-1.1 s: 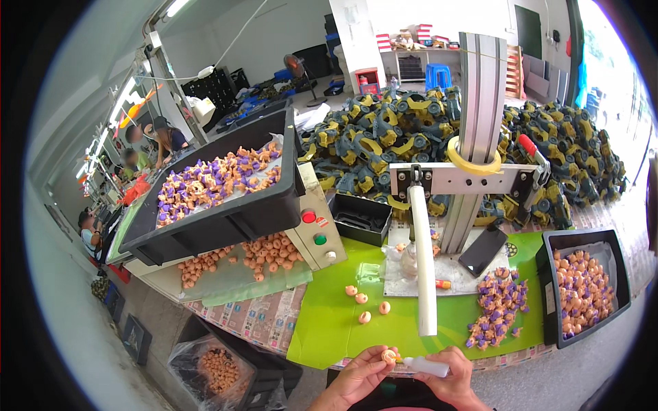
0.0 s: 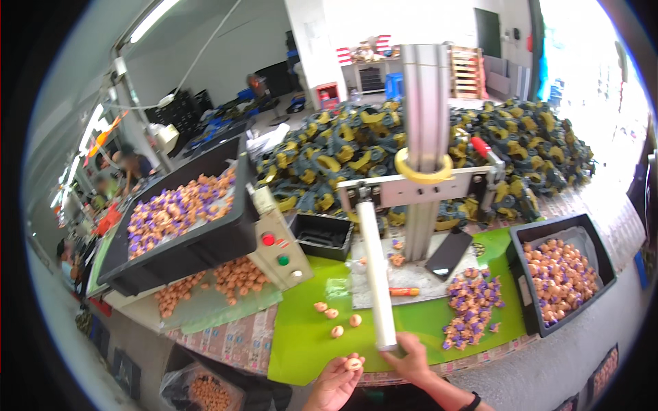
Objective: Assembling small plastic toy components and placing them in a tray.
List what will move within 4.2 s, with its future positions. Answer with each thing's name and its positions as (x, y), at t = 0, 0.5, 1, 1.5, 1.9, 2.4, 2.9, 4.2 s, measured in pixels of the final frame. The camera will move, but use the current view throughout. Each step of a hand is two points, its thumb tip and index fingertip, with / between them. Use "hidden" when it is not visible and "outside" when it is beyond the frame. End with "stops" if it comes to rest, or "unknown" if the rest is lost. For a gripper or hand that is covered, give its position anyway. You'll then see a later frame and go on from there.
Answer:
white glue bottle: (397, 350) (383, 339) stops
peach plastic toy head: (354, 364) (359, 365) (367, 364) (377, 364) (380, 373) (382, 382) (377, 381) (326, 362)
purple and peach toy body: hidden hidden (429, 314) (386, 362) (387, 373) (389, 383) (384, 384) (324, 355)
left hand: (347, 375)/(344, 360) (354, 374)/(352, 361) (361, 368)/(361, 356) (370, 369)/(373, 357) (374, 379)/(377, 367) (376, 388)/(379, 378) (377, 387)/(374, 379) (321, 365)/(318, 358)
right hand: (381, 354)/(387, 337) (461, 289)/(462, 278) (431, 318)/(432, 311) (388, 367)/(388, 357) (393, 375)/(389, 366) (393, 386)/(388, 378) (387, 384)/(382, 378) (384, 284)/(376, 278)

